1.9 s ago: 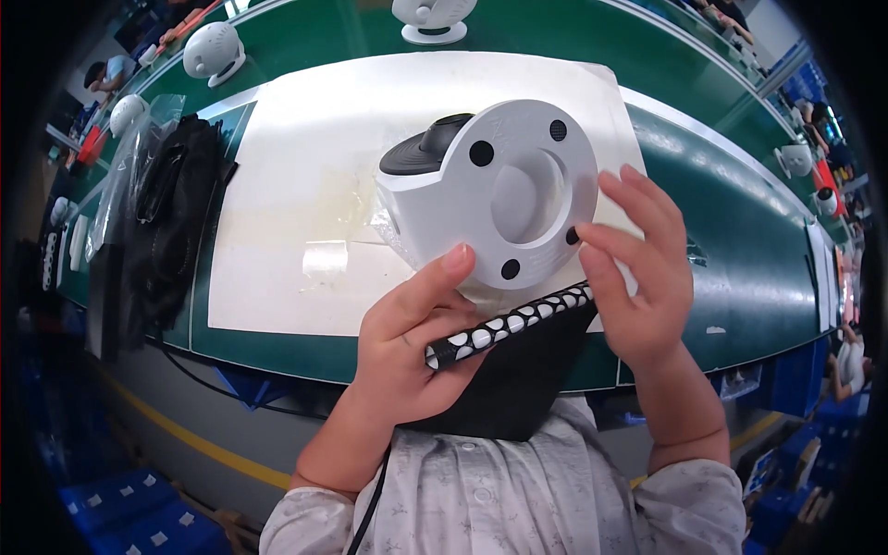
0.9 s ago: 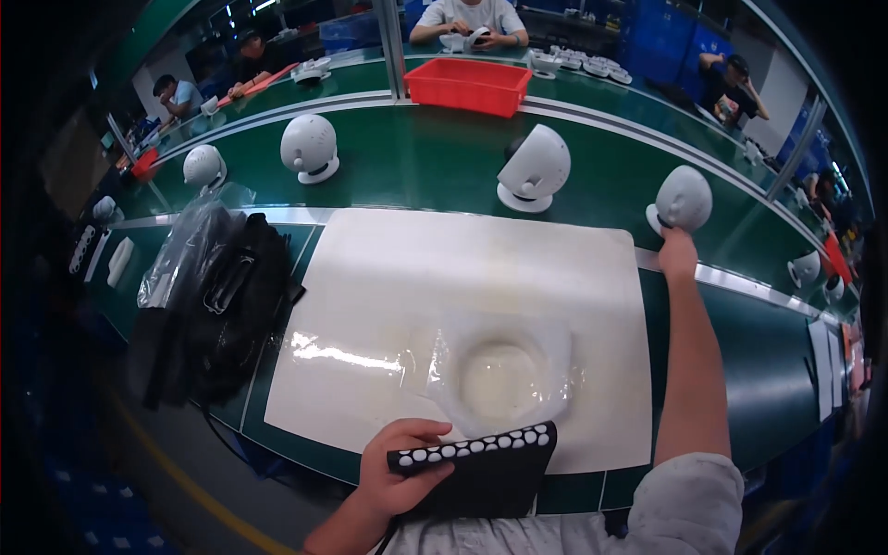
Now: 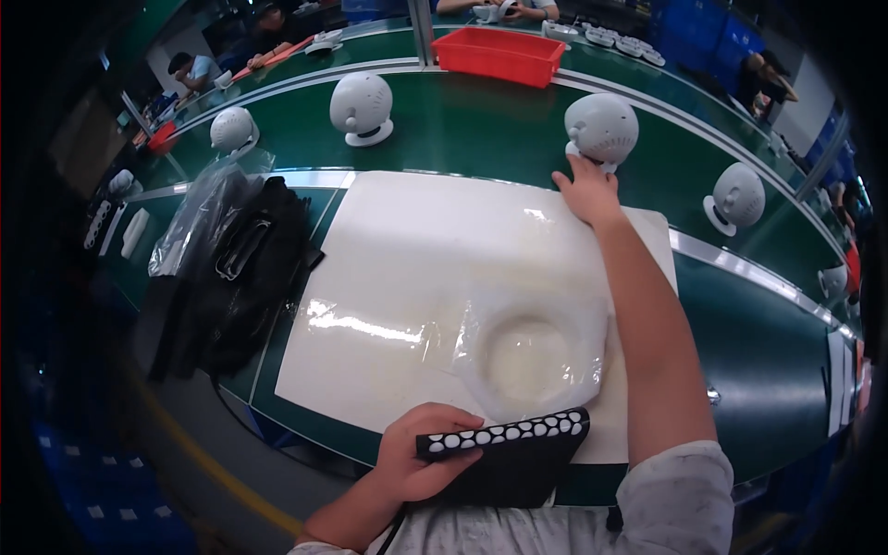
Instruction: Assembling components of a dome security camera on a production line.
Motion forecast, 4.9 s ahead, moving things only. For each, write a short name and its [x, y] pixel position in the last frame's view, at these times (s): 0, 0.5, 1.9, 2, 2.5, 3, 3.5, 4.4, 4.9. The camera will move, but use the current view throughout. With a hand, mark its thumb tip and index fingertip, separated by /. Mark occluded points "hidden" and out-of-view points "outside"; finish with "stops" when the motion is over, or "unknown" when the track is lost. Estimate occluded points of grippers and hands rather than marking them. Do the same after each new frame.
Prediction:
white dome camera with round base: [599, 132] [649, 145] [481, 329] [481, 329] [481, 329] [481, 329] [478, 329] [452, 337] [435, 341]
black sheet of adhesive rubber pads: [506, 461] [490, 442] [467, 447] [472, 445] [463, 452] [458, 459] [485, 448] [486, 449] [480, 456]
left hand: [471, 453]/[472, 430] [452, 438]/[446, 414] [429, 435]/[418, 415] [428, 434]/[417, 415] [436, 440]/[424, 430] [457, 444]/[444, 441] [472, 427]/[455, 408] stops
right hand: [561, 174]/[575, 152] [612, 157]/[620, 149] [522, 434]/[526, 392] [524, 430]/[531, 385] [532, 428]/[528, 424] [493, 476]/[485, 493] [552, 282]/[579, 182] [511, 307]/[513, 196] [514, 337]/[458, 282]

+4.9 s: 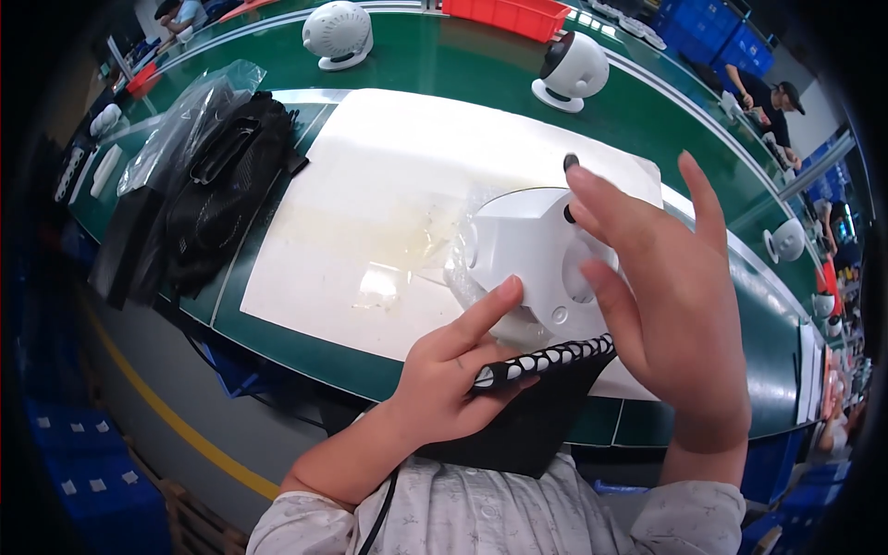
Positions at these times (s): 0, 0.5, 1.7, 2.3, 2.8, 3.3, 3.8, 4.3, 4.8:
white dome camera with round base: [531, 258] [536, 262] [563, 264] [579, 254] [618, 77] [635, 100] stops
white dome camera with round base: [572, 69] [572, 69] [572, 69] [572, 69] [572, 69] [683, 116] [592, 198] [487, 218] [487, 218]
black sheet of adhesive rubber pads: [533, 411] [530, 409] [537, 406] [541, 398] [489, 385] [467, 377] [469, 384] [470, 383] [460, 362]
left hand: [521, 380]/[511, 360] [529, 376]/[523, 356] [517, 372]/[514, 355] [517, 373]/[506, 359] [450, 376]/[430, 368] [424, 376]/[401, 357] [434, 378]/[421, 357] [431, 376]/[416, 347] [424, 357]/[404, 324]
right hand: [617, 263]/[584, 185] [577, 321]/[586, 307] [624, 319]/[628, 310] [627, 307]/[623, 253] [598, 132]/[591, 117] [639, 152]/[650, 146] [647, 185]/[642, 161] [582, 366]/[613, 293] [548, 336]/[555, 310]

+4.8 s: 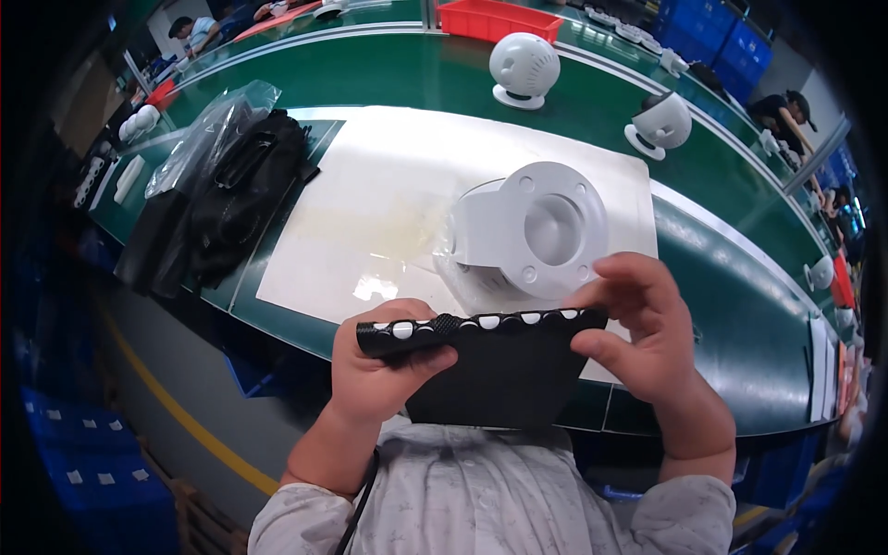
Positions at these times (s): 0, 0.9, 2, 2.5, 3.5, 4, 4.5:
white dome camera with round base: [527, 236] [527, 236] [493, 204] [486, 200] [461, 172] stops
black sheet of adhesive rubber pads: [491, 368] [473, 337] [491, 326] [495, 330] [462, 297] stops
left hand: [454, 363]/[433, 332] [449, 332]/[431, 321] [475, 313]/[470, 288] [479, 309]/[472, 291] [460, 270]/[453, 259] [453, 270]/[446, 253] [451, 274]/[444, 258]
right hand: [579, 339]/[586, 313] [524, 305]/[538, 258] [558, 204]/[544, 132] [509, 171]/[506, 100] [497, 248]/[491, 223] [523, 210]/[525, 206] [521, 220]/[525, 192]

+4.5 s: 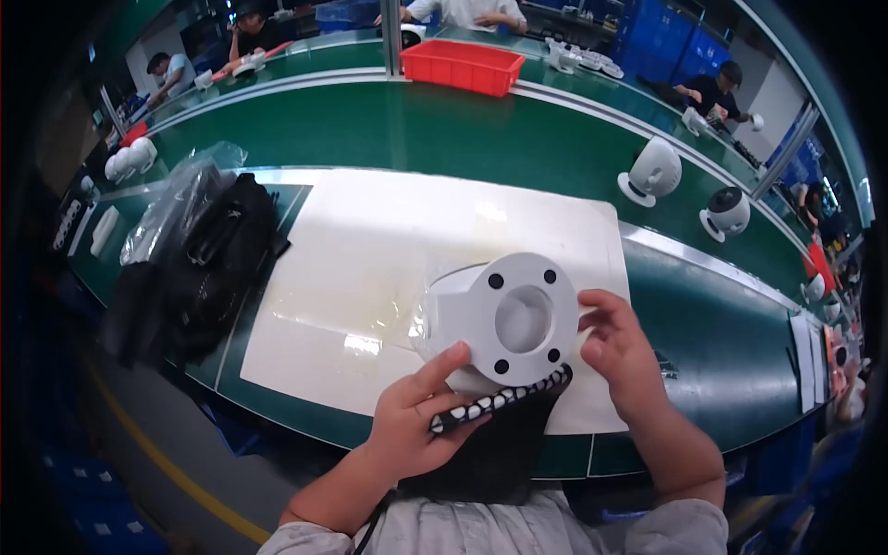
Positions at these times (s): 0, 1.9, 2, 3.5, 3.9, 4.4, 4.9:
white dome camera with round base: [502, 319] [540, 162] stops
white dome camera with round base: [652, 169] [652, 169] [652, 169] [652, 169] [409, 278] stops
black sheet of adhesive rubber pads: [493, 440] [430, 402] [428, 400] [419, 379] [426, 392] stops
left hand: [476, 416]/[467, 402] [405, 394]/[396, 371] [403, 391]/[394, 368] [399, 364]/[384, 347] [412, 372]/[406, 356] stops
right hand: [564, 358]/[565, 311] [514, 292]/[525, 256] [514, 316]/[520, 268] [470, 277]/[483, 203] [462, 246]/[465, 165] [467, 250]/[476, 161] [465, 277]/[436, 205]

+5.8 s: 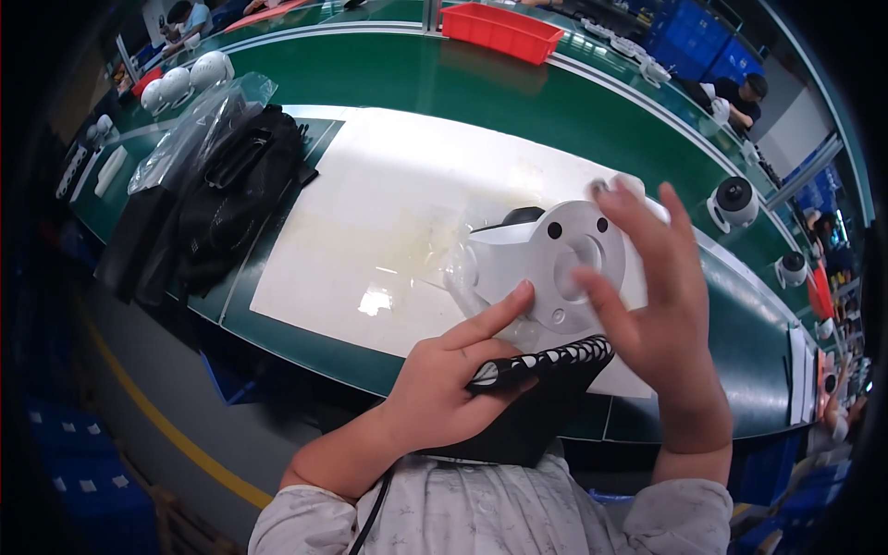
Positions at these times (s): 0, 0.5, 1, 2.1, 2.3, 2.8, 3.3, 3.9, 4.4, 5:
white dome camera with round base: [544, 266] [543, 254] [550, 256] [570, 265] [571, 268] [645, 142] [678, 165] stops
black sheet of adhesive rubber pads: [530, 405] [530, 399] [533, 391] [544, 389] [543, 391] [509, 372] [505, 366] [491, 358] [482, 370] [477, 365]
left hand: [524, 381]/[517, 362] [521, 369]/[525, 343] [525, 362]/[527, 337] [527, 367]/[525, 346] [521, 370]/[518, 349] [482, 363]/[474, 346] [483, 348]/[475, 321] [475, 328]/[472, 300] [422, 322]/[417, 309] [430, 318]/[428, 308]
right hand: [599, 273]/[595, 228] [573, 320]/[572, 305] [570, 350]/[580, 335] [612, 326]/[621, 291] [610, 304]/[598, 271] [623, 175]/[623, 170] [584, 259]/[582, 226] [521, 321]/[520, 294] [483, 326]/[486, 298] [481, 328]/[481, 308]

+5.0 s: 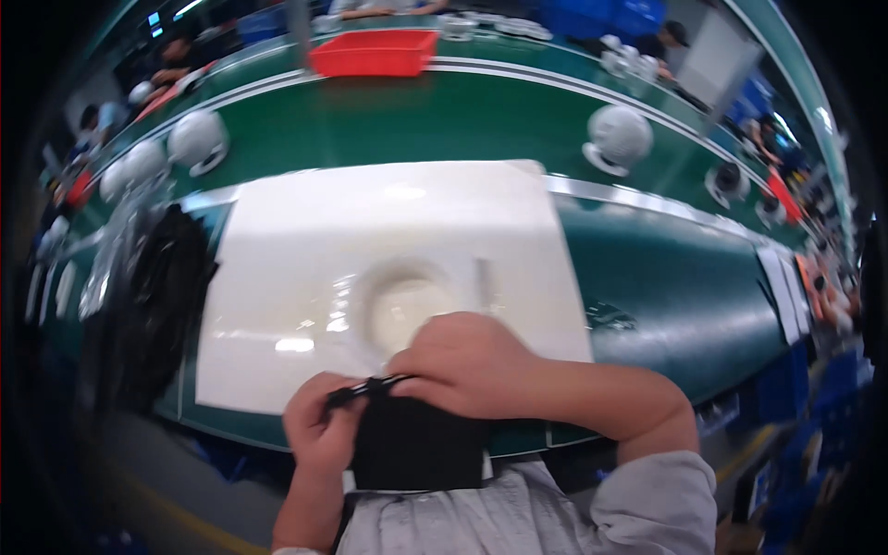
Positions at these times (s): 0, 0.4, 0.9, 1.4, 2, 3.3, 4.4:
white dome camera with round base: [197, 140] [197, 140] [197, 140] [197, 140] [197, 140] [283, 118] [361, 298]
black sheet of adhesive rubber pads: [416, 436] [393, 414] [384, 414] [384, 415] [371, 399] [288, 392] [387, 432]
left hand: [357, 396]/[351, 387] [350, 378]/[346, 367] [340, 377]/[337, 359] [349, 380]/[339, 359] [318, 366]/[309, 355] [265, 388]/[252, 376] [348, 428]/[338, 417]
right hand: [406, 400]/[400, 378] [408, 374]/[400, 345] [394, 367]/[386, 341] [404, 365]/[392, 337] [420, 356]/[402, 316] [258, 168]/[276, 145] [466, 288]/[465, 246]

